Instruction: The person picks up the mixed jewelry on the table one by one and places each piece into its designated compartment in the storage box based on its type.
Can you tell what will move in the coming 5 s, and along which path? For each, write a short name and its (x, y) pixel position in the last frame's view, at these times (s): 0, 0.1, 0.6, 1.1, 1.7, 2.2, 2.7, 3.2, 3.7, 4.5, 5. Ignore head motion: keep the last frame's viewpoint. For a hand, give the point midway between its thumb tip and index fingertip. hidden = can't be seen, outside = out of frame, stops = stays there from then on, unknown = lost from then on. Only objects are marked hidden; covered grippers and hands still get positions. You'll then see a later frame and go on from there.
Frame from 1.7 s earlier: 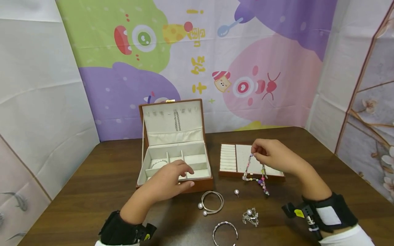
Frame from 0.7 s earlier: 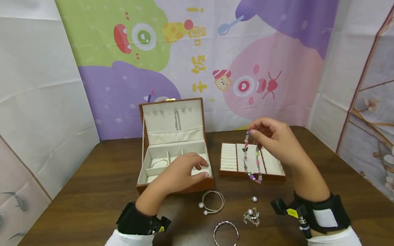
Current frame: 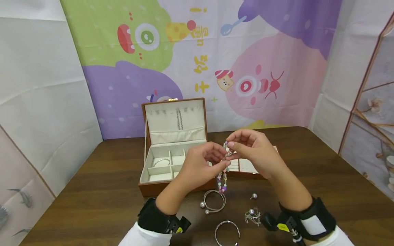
colorful beaded necklace: (223, 174) (223, 172) (208, 179) (207, 179) (222, 180) (228, 178) (223, 163) (213, 145) (208, 129) (191, 117) (194, 122)
left hand: (224, 157) (222, 156) (210, 145) (212, 151) (211, 159) (171, 147) (146, 155) (148, 165) stops
right hand: (225, 142) (225, 142) (215, 155) (209, 150) (217, 154) (222, 149) (217, 138) (206, 122) (202, 105) (188, 96) (191, 100)

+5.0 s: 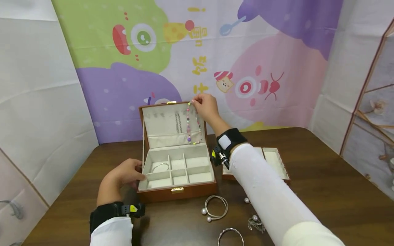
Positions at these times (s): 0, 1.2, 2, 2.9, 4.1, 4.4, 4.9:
colorful beaded necklace: (193, 124) (190, 129) (191, 129) (187, 125) (187, 122) (186, 119) (186, 117)
left hand: (148, 173) (147, 173) (146, 174) (147, 173) (175, 141) (182, 132) (186, 135)
right hand: (190, 102) (194, 114) (199, 125) (184, 141) (195, 129) (193, 123) (191, 118)

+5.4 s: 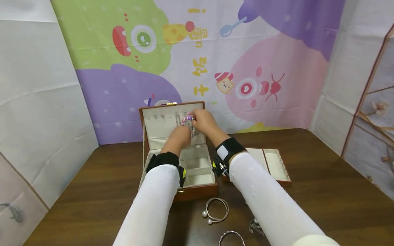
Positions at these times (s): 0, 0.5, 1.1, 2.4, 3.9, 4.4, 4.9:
left hand: (187, 139) (185, 139) (183, 139) (184, 136) (177, 171) (190, 181) (209, 200)
right hand: (193, 121) (193, 135) (196, 137) (204, 139) (238, 174) (241, 177) (240, 178)

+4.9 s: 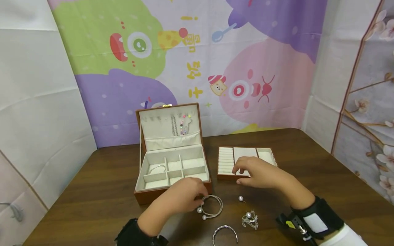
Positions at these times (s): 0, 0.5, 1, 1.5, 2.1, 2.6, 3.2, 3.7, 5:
silver bangle with two pearls: (211, 206) (211, 205) (214, 198) (219, 176) (214, 161) (213, 163) (207, 178) (207, 172) (201, 145)
left hand: (202, 196) (199, 208) (204, 200) (209, 182) (206, 169) (202, 161) (200, 166) (197, 163) (143, 170)
right hand: (232, 175) (232, 176) (231, 176) (222, 170) (219, 159) (218, 160) (212, 170) (212, 165) (205, 140)

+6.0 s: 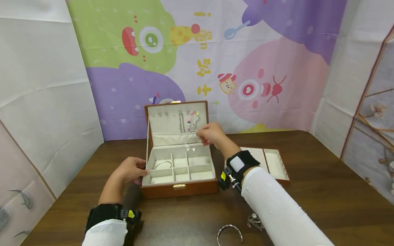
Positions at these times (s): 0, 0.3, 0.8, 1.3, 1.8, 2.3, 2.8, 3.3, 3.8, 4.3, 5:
silver bangle with two pearls: (195, 141) (198, 151) (200, 156) (199, 156) (202, 160) stops
left hand: (150, 167) (150, 167) (150, 167) (150, 168) (149, 167) (149, 168) (149, 167) (148, 165) (179, 162) (198, 177) (227, 220)
right hand: (195, 134) (200, 140) (201, 148) (201, 148) (205, 142) (206, 143) (212, 145) (222, 158) (229, 168) (233, 173) (239, 184)

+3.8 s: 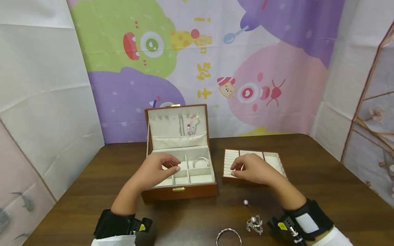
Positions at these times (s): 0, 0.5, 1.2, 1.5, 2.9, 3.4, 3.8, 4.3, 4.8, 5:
twisted silver open cuff bracelet: (229, 238) (229, 238) (229, 238) (229, 238) (230, 233) (219, 182) (209, 163) (211, 159) (207, 163) (202, 161)
left hand: (178, 165) (197, 179) (226, 223) (227, 233) (230, 224) (221, 178) (212, 159) (207, 154) (198, 154) (192, 152)
right hand: (228, 170) (232, 176) (238, 186) (238, 188) (237, 187) (229, 173) (218, 162) (218, 160) stops

